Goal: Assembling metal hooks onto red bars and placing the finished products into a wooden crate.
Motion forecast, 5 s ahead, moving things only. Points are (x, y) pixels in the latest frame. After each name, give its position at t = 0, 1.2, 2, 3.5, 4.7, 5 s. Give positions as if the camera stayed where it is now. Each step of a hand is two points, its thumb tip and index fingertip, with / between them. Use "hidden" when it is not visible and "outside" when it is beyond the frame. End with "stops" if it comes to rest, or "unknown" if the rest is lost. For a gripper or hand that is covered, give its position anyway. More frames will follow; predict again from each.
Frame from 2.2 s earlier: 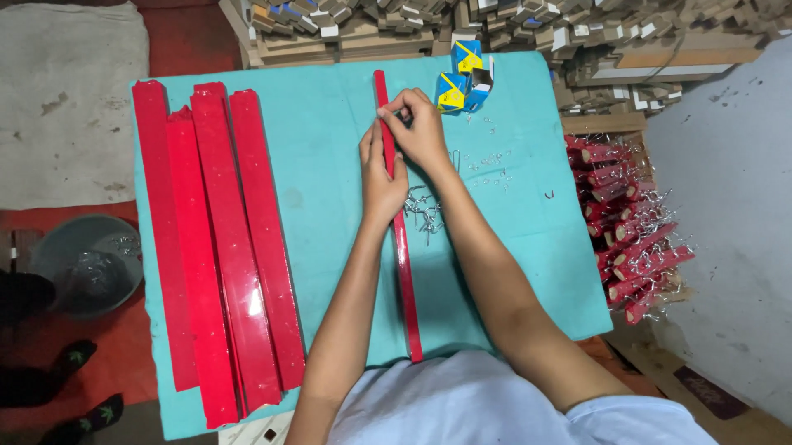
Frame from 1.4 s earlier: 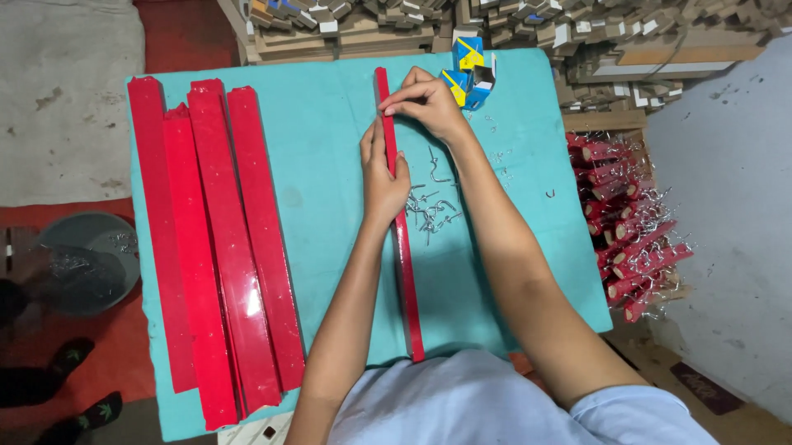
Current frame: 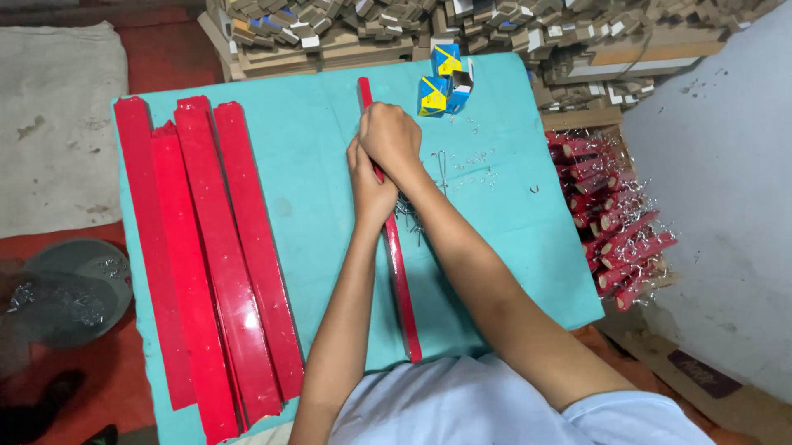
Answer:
long red bar: (390, 220) (371, 171) (380, 178) (369, 160) (376, 162) (378, 156)
left hand: (387, 171)/(367, 127) (366, 163)/(344, 132) (421, 279)/(375, 223) (411, 283)/(375, 228) (406, 289)/(373, 230) (404, 291)/(377, 231)
right hand: (370, 116)/(372, 130) (458, 158)/(464, 155) (406, 224)/(406, 214) (393, 258)/(390, 245) (387, 250)/(398, 254) (387, 251)/(399, 254)

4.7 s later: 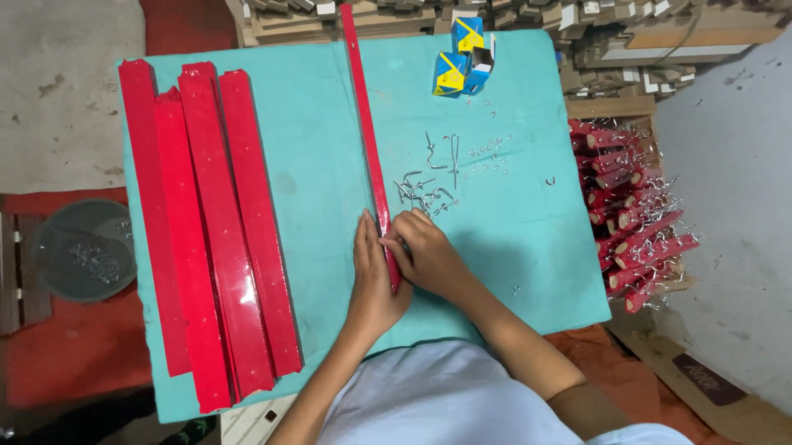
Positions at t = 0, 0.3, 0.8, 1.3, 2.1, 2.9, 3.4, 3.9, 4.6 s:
left hand: (400, 280)/(369, 217) (397, 282)/(373, 219) (400, 274)/(372, 220) (401, 275)/(372, 220) (404, 268)/(380, 220) (470, 248)/(423, 200) (648, 251)/(669, 232) (696, 256)/(713, 253) (634, 254)/(638, 247)
right hand: (381, 239)/(392, 244) (382, 240)/(393, 245) (386, 246)/(387, 241) (385, 246)/(393, 249) (398, 253)/(393, 243) (422, 231)/(422, 235) (581, 243)/(583, 228) (652, 261)/(678, 252) (636, 259)/(648, 252)

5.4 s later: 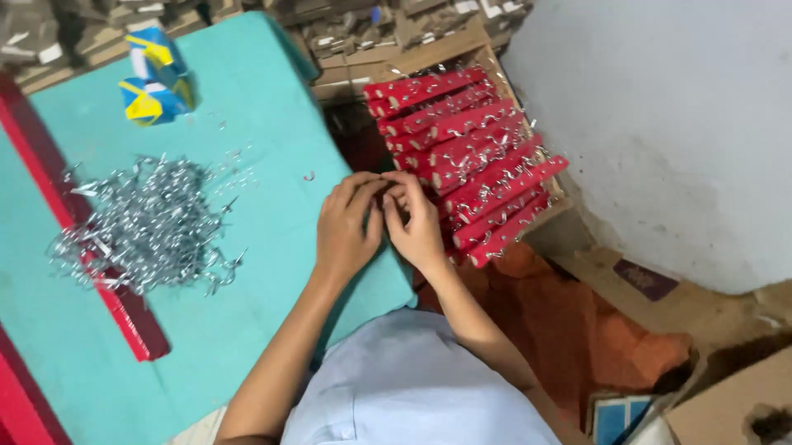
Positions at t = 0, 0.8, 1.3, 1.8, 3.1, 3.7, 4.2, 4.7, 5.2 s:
long red bar: (68, 216) (68, 216) (68, 216) (68, 216) (23, 240) (62, 222) (72, 213) stops
heap of silver metal hooks: (148, 226) (146, 234) (160, 228) (141, 255) (85, 249) stops
left hand: (373, 204)/(385, 185) (97, 265)/outside (86, 271)/(23, 242) (19, 288)/outside (75, 357)/outside (91, 341)/(40, 319) (112, 341)/(39, 320) (110, 338)/(51, 316) (113, 340)/(47, 315)
right hand: (388, 197)/(385, 175) (103, 263)/(60, 215) (128, 254)/(107, 233) (117, 262)/(113, 226) outside/(2, 342) (59, 335)/(55, 343) (74, 331)/(76, 318) (65, 328)/(70, 333) (92, 341)/(93, 315)

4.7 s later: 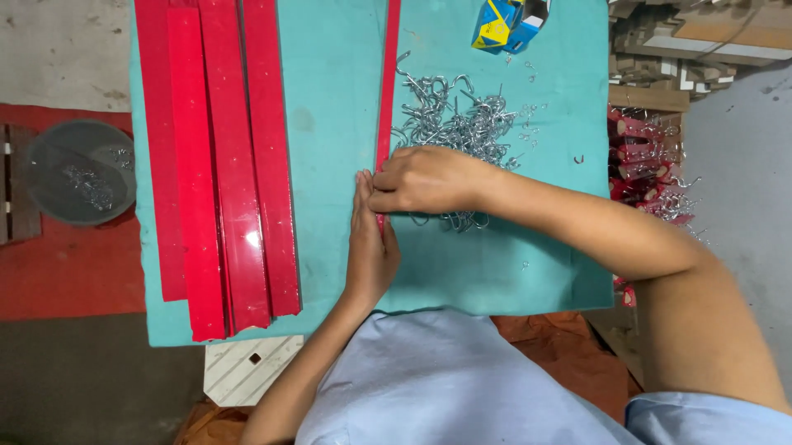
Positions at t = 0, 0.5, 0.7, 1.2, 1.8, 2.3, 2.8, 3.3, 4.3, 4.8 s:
right hand: (382, 195)/(379, 201) (382, 216)/(385, 193) (385, 205)/(385, 189) (383, 203)/(392, 203) (388, 209)/(387, 200) (382, 196)/(385, 195) (388, 208)/(392, 198) (379, 200)/(387, 199) (381, 192)/(386, 191) (391, 204)/(386, 189)

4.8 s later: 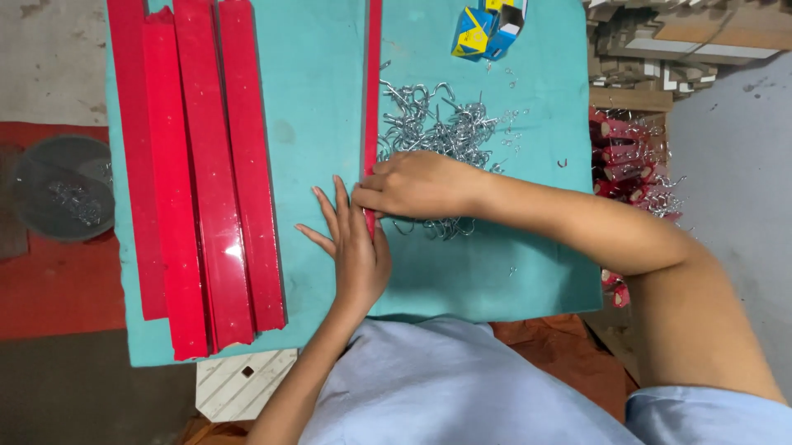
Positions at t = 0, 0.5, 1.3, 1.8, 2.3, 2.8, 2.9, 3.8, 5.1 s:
right hand: (376, 214)/(370, 198) (364, 208)/(370, 206) (361, 206)/(375, 199) (378, 215)/(394, 216) (362, 206)/(373, 205) (375, 212)/(369, 196) (369, 209)/(366, 200) (363, 218)/(379, 225) (361, 208)/(373, 207)

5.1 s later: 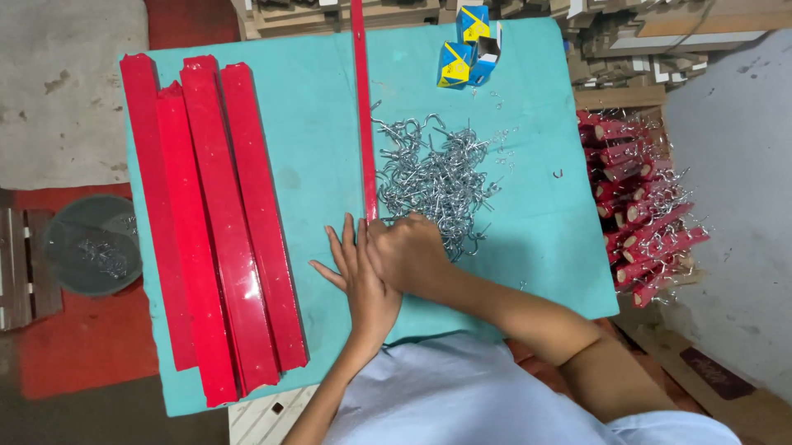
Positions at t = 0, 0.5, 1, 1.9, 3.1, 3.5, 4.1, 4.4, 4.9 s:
long red bar: (366, 133) (362, 140) (367, 139) (367, 139) (354, 143) (347, 152) (346, 162) (345, 162) (350, 167)
thin metal wire tool: hidden hidden (472, 173) (454, 186) hidden hidden hidden hidden hidden
silver screw hook: hidden hidden hidden hidden hidden (402, 252) (374, 279) (378, 269) (392, 282)
left hand: (376, 269)/(364, 218) (378, 258)/(362, 224) (408, 250)/(388, 204) (448, 194)/(451, 162) (354, 254)/(339, 218) (347, 257)/(331, 223) (340, 260)/(327, 227) (353, 267)/(334, 225) (384, 300)/(344, 236)
right hand: (367, 241)/(378, 239) (446, 188)/(449, 182) (491, 189)/(483, 195) (476, 197)/(468, 183) (438, 229)/(461, 244) (413, 247)/(428, 256) (374, 284)/(383, 274) (381, 279)/(381, 244) (380, 293)/(407, 285)

